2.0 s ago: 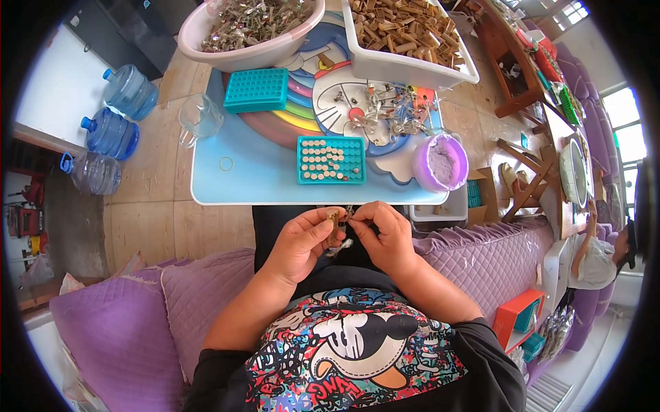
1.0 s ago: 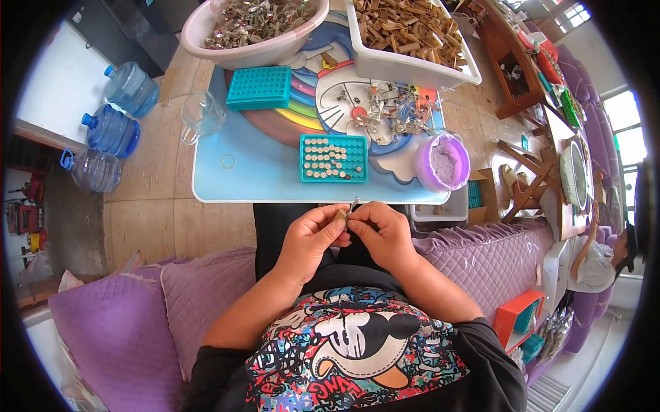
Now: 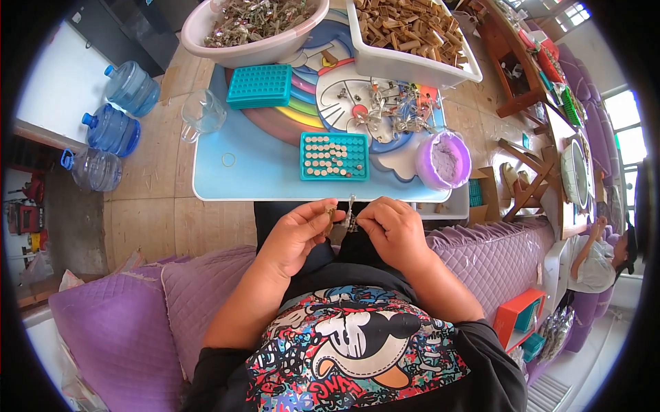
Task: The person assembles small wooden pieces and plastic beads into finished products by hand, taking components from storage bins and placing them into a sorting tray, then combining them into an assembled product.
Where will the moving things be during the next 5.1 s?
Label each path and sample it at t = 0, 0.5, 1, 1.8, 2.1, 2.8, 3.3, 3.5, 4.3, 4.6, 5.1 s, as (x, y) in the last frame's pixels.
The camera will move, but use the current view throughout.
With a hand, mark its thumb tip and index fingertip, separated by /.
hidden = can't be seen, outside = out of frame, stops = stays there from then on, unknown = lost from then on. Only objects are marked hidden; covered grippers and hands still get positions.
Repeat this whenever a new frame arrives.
brown plastic casing half: (331, 218) (339, 234) (339, 231) (339, 232) (329, 218) (325, 213) (332, 217) (334, 220) (328, 211) stops
LED wire bundle with circuit board: (352, 215) (343, 225) (341, 221) (347, 225) (334, 234) (335, 250) (335, 258) (336, 260) (331, 242) stops
silver button battery: (349, 174) (349, 174) (349, 174) (349, 174) (349, 174) (349, 174) (349, 174) (349, 174) (349, 172) (347, 173) (336, 198)
left hand: (326, 215)/(335, 204) (333, 225)/(346, 213) (339, 225)/(345, 213) (339, 225)/(348, 215) (325, 212)/(333, 204) (316, 208)/(324, 201) (326, 214)/(334, 209) (327, 215)/(335, 208) (320, 202)/(330, 201) stops
right hand: (363, 221)/(366, 220) (354, 223)/(355, 219) (352, 227)/(354, 222) (351, 224)/(354, 215) (347, 232)/(348, 210) (340, 241)/(334, 229) (341, 242)/(336, 233) (343, 237)/(342, 226) (357, 174)/(357, 168) (351, 180)/(353, 176) (349, 201)/(346, 194)

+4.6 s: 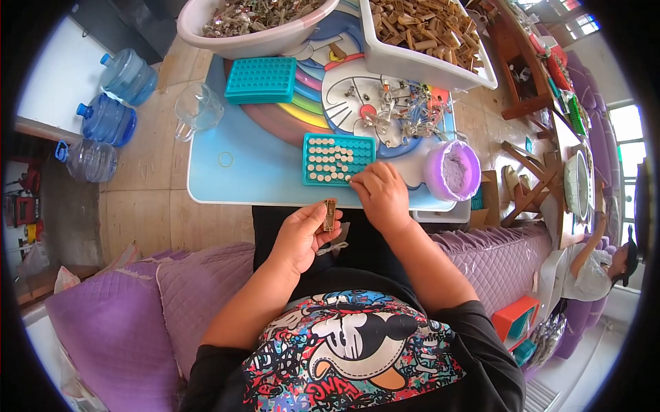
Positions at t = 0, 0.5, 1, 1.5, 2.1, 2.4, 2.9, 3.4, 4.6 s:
brown plastic casing half: (329, 215) (332, 219) (332, 217) (334, 223) (334, 223) (333, 221) (334, 226) (336, 227) (320, 218)
silver button battery: (352, 180) (339, 207) hidden hidden hidden hidden hidden hidden hidden
silver button battery: (365, 174) (365, 174) (364, 174) (338, 212) hidden hidden hidden hidden hidden
silver button battery: (348, 178) (348, 178) (348, 178) (348, 178) (348, 178) (349, 178) (336, 214) hidden hidden
left hand: (321, 205)/(333, 204) (325, 209)/(336, 208) (325, 206)/(336, 205) (327, 211)/(339, 211) (326, 212)/(339, 213) (325, 210)/(336, 210) (327, 214)/(339, 215) (331, 216)/(341, 214) (317, 204)/(324, 200)
right hand: (355, 186)/(358, 182) (352, 208)/(350, 201) (368, 178)/(368, 172) (345, 214)/(345, 206) (345, 212)/(346, 202) (354, 181)/(354, 175) (346, 217)/(346, 212) (349, 228)/(344, 213) (408, 42)/(417, 35)

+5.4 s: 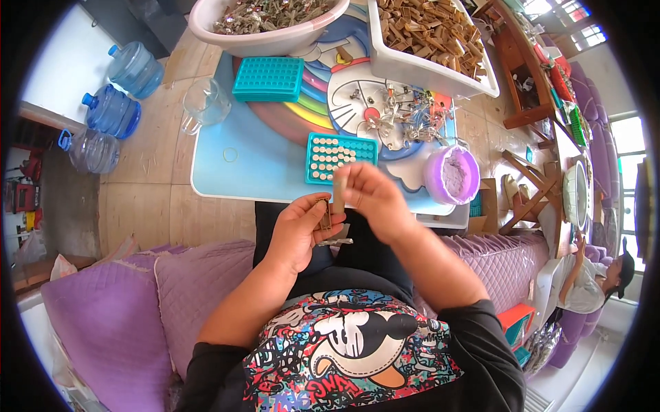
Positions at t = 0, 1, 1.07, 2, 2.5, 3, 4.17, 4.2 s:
brown plastic casing half: (325, 214) (338, 228) (339, 228) (350, 231) (344, 241) (343, 231) (346, 236) (346, 236)
LED wire bundle with circuit board: (334, 242) (341, 263) (341, 261) (336, 267) (334, 271) (334, 264) (341, 271) (341, 271)
brown plastic casing cover: (339, 192) (341, 226) (342, 226) (351, 228) (345, 239) (344, 229) (347, 234) (347, 234)
left hand: (320, 202)/(329, 197) (329, 213)/(346, 207) (329, 214)/(346, 206) (348, 240)/(344, 225) (344, 227)/(353, 231) (340, 220)/(352, 220) (338, 223)/(355, 224) (338, 222)/(355, 224)
right hand: (345, 187)/(340, 172) (340, 247)/(347, 208) (339, 247)/(347, 208) (361, 232)/(355, 219) (360, 236)/(357, 219) (448, 166)/(450, 164) (363, 231)/(366, 228) (363, 232)/(366, 228)

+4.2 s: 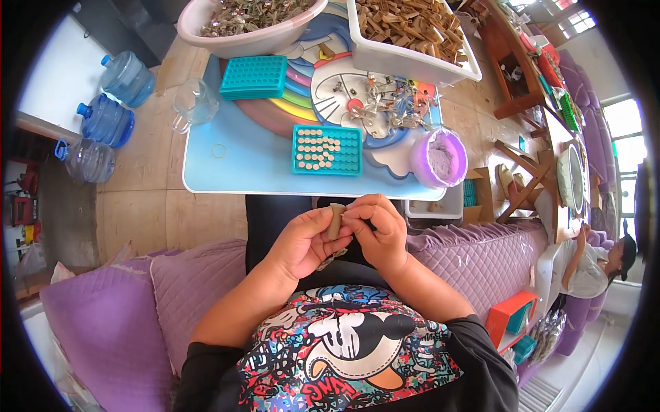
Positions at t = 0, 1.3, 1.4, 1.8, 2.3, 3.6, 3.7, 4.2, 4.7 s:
brown plastic casing half: (333, 222) (374, 244) (413, 239) hidden hidden hidden hidden hidden hidden
LED wire bundle with circuit board: (330, 259) (344, 262) (381, 251) hidden hidden hidden hidden hidden hidden
brown plastic casing cover: (334, 220) (374, 243) (413, 238) hidden hidden hidden hidden hidden hidden
brown plastic casing half: hidden hidden hidden hidden hidden (453, 68) (435, 79) (326, 217) (324, 209)
left hand: (325, 209)/(342, 211) (349, 219)/(356, 217) (335, 208)/(341, 204) (322, 199)/(329, 198) (330, 196)/(337, 193) (327, 195)/(337, 192) (325, 195)/(336, 193) (321, 208)/(335, 202) (317, 200)/(329, 194)
right hand: (350, 217)/(352, 213) (387, 235)/(382, 225) (423, 229)/(420, 220) (451, 199)/(454, 197) (478, 81)/(479, 78) (460, 66)/(462, 59) (436, 80)/(435, 71) (360, 163)/(358, 151) (379, 81)/(382, 77)

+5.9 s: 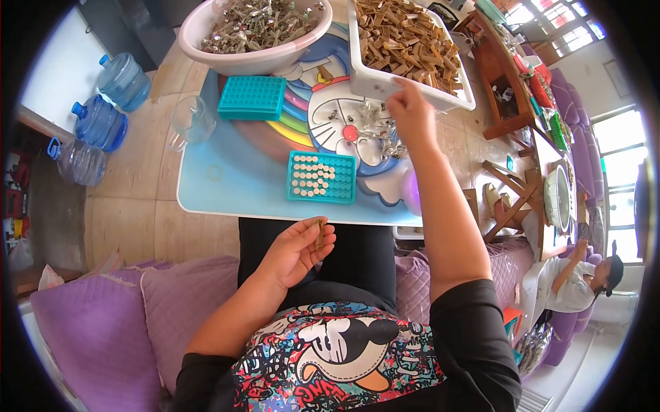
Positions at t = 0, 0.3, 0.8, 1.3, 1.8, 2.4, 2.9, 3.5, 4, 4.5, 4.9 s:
brown plastic casing half: (317, 233) (317, 233) (314, 234) (313, 232) (314, 231) hidden hidden hidden hidden (300, 213) (292, 213)
LED wire bundle with circuit board: hidden hidden hidden (397, 111) (388, 122) (335, 223) (324, 236) (320, 242) (321, 219) (320, 204) (316, 210)
LED wire bundle with circuit board: hidden hidden hidden hidden (396, 113) (343, 198) (333, 191) (320, 189) stops
right hand: (395, 100)/(399, 80) (386, 99)/(389, 81) (358, 137)/(353, 132) (411, 82)/(413, 82) (413, 94)/(415, 96) (377, 158)/(368, 168) (358, 183)/(344, 177) (341, 200)/(338, 192) (337, 203)/(334, 195) (325, 218)/(332, 193) (337, 213)/(341, 182)

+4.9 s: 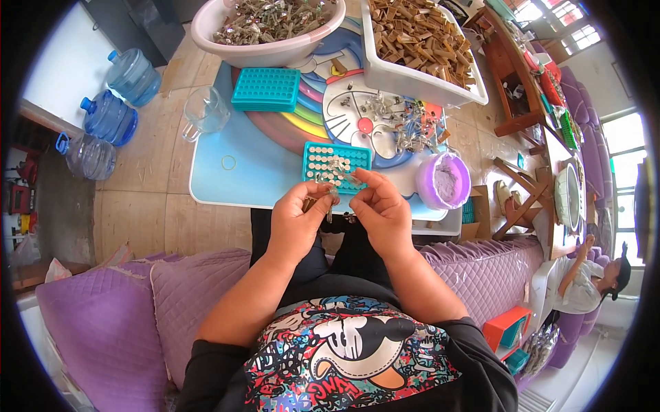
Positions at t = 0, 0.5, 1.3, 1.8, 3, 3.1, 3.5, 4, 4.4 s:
brown plastic casing half: (307, 204) (313, 210) (307, 207) (304, 205) (320, 228) (318, 225) (316, 225) (322, 230) (316, 226)
LED wire bundle with circuit board: (331, 201) (334, 193) (333, 204) (323, 199) (342, 216) (346, 214) (343, 213) stops
LED wire bundle with circuit board: (336, 176) (336, 177) (351, 174) (381, 108) hidden hidden hidden hidden hidden
left hand: (331, 195)/(328, 189) (330, 202)/(331, 189) (321, 209)/(333, 184) (317, 205)/(322, 190) (344, 223)/(338, 214) (342, 222)/(340, 217) (340, 222)/(338, 220) stops
right hand: (352, 205)/(357, 174) (353, 203)/(354, 170) (374, 198)/(357, 166) (382, 127)/(377, 105) (350, 218)/(349, 210) (350, 219)/(350, 210) (353, 218)/(355, 208) (350, 218)/(350, 208) (355, 214)/(355, 209)

